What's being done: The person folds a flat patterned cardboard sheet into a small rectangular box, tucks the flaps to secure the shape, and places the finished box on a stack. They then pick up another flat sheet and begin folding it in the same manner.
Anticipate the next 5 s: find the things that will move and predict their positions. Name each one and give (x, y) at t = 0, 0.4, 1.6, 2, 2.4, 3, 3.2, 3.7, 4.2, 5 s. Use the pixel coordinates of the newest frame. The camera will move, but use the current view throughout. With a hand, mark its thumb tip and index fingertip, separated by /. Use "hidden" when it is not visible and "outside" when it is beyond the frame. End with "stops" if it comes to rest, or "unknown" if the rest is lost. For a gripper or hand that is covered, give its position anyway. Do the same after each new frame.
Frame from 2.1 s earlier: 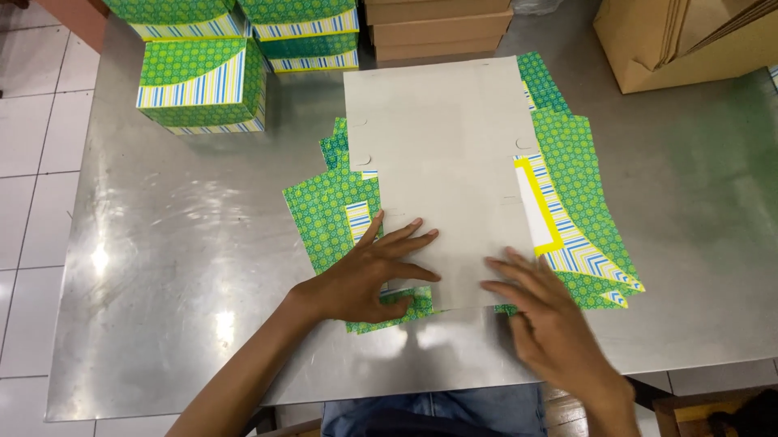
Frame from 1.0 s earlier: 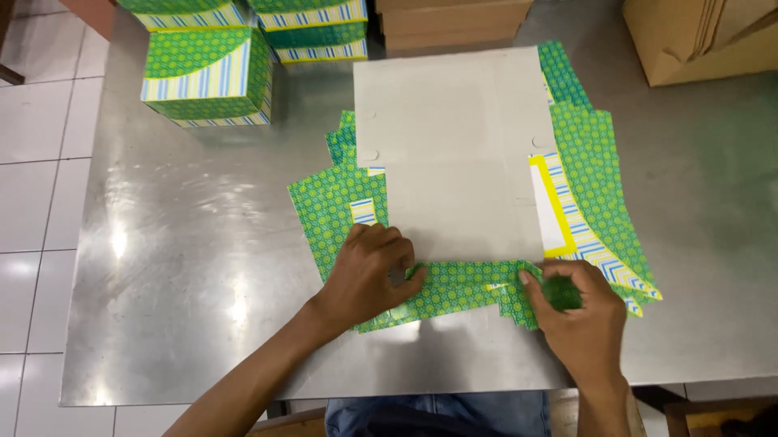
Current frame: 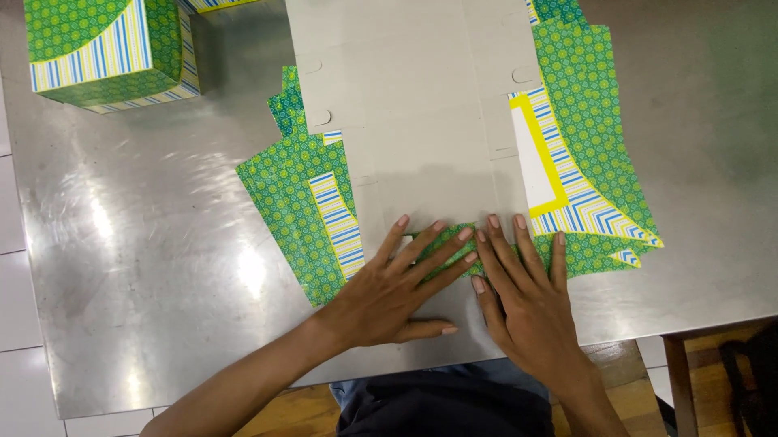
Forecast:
green patterned cardboard box sheet with grey back: (421, 112) (421, 113) (416, 114) (414, 114) (411, 118) (411, 124) stops
left hand: (459, 332)/(477, 254) (462, 341)/(479, 254) (460, 344)/(476, 256) (460, 344)/(477, 258) (453, 340)/(466, 259) (422, 309)/(405, 201) (437, 318)/(395, 218) (442, 337)/(395, 264) (440, 298)/(392, 233) (433, 299)/(394, 246)
right hand: (477, 283)/(477, 231) (478, 302)/(489, 241) (485, 310)/(495, 251) (486, 297)/(489, 242) (463, 260)/(463, 205) (408, 259)/(436, 193) (410, 260)/(435, 194) (411, 262)/(434, 196) (412, 262)/(434, 198) (431, 260)/(440, 206)

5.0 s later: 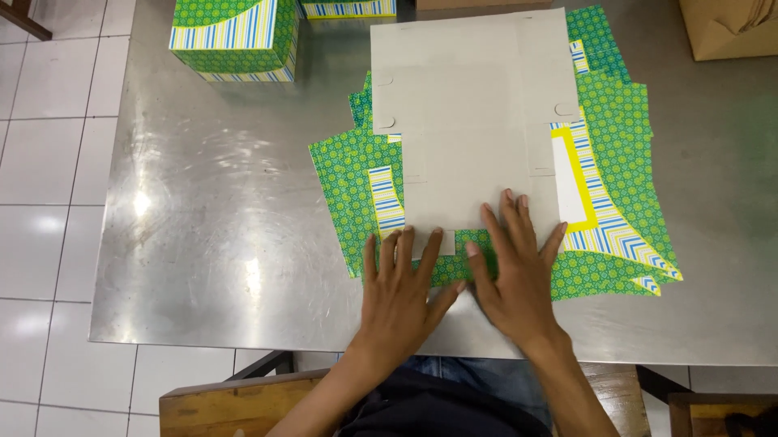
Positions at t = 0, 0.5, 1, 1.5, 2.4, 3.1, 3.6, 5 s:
left hand: (465, 284)/(438, 232) (414, 271)/(417, 262) (408, 246)/(424, 243) (403, 278)/(426, 269) (486, 266)/(493, 204) (502, 270)/(513, 201) stops
right hand: (470, 248)/(484, 203) (554, 269)/(548, 257) (559, 248)/(534, 252) (580, 273)/(551, 263) (559, 248)/(548, 225) (511, 297)/(522, 244) (504, 218)/(517, 170) (508, 222)/(515, 168)

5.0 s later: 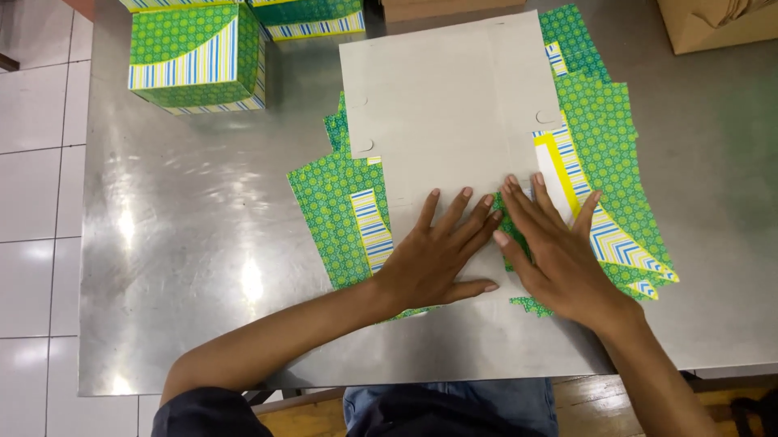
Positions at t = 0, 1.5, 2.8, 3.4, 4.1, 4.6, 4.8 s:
left hand: (496, 290)/(500, 216) (393, 282)/(382, 239) (452, 318)/(437, 247) (435, 250)/(421, 195) (467, 333)/(438, 258) (423, 268)/(404, 205) (436, 288)/(408, 221)
right hand: (499, 240)/(502, 182) (454, 260)/(470, 204) (454, 258)/(453, 211) (454, 260)/(436, 224) (447, 267)/(437, 220) (447, 269)/(430, 225) (447, 270)/(430, 224)

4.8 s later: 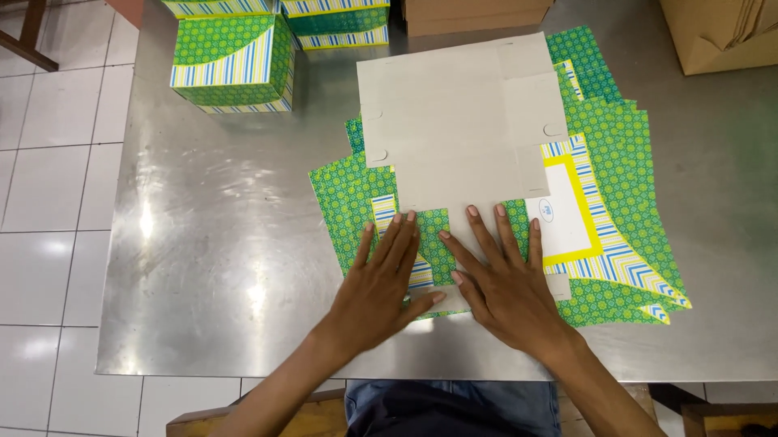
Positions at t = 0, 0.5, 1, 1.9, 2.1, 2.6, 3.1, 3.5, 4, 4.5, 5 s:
green patterned cardboard box sheet with grey back: (466, 168) (465, 166) (466, 167) (466, 166) (466, 168) (467, 169) (471, 168) (471, 175) (490, 188) (582, 192) (461, 304)
left hand: (445, 295)/(422, 227) (448, 343)/(426, 278) (455, 314)/(435, 247) (451, 319)/(440, 259) (450, 335)/(443, 273) (449, 316)/(444, 255) (447, 289)/(439, 230) (417, 262)/(443, 212) (404, 214)/(429, 219) (405, 228)/(377, 212) (396, 203)/(361, 155)
right hand: (457, 278)/(443, 231) (457, 278)/(444, 232) (456, 278)/(443, 232) (457, 278)/(444, 231) (457, 278)/(444, 232) (458, 279)/(444, 233) (457, 272)/(444, 232) (531, 266)/(493, 217) (603, 232)/(589, 213) (724, 231)/(764, 234) (531, 217)/(533, 201)

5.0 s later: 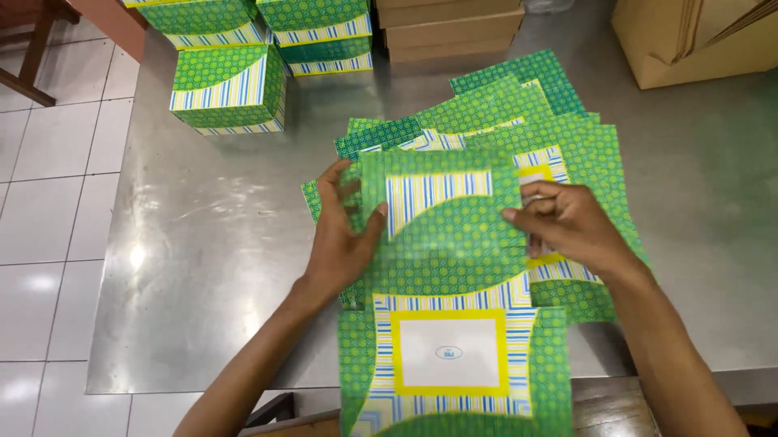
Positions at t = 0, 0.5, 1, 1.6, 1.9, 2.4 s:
green patterned cardboard box sheet with grey back: (450, 303) (452, 287) (450, 275) stops
left hand: (384, 208)/(350, 166) (467, 249)/(456, 191) (463, 238)/(464, 189) (464, 241)/(472, 197) (464, 242)/(472, 199) (466, 248)/(476, 201)
right hand: (511, 218)/(513, 205) (477, 206)/(498, 220) (477, 191)/(474, 142) (487, 185)/(483, 129) (487, 230)/(484, 128) (490, 205)/(483, 131)

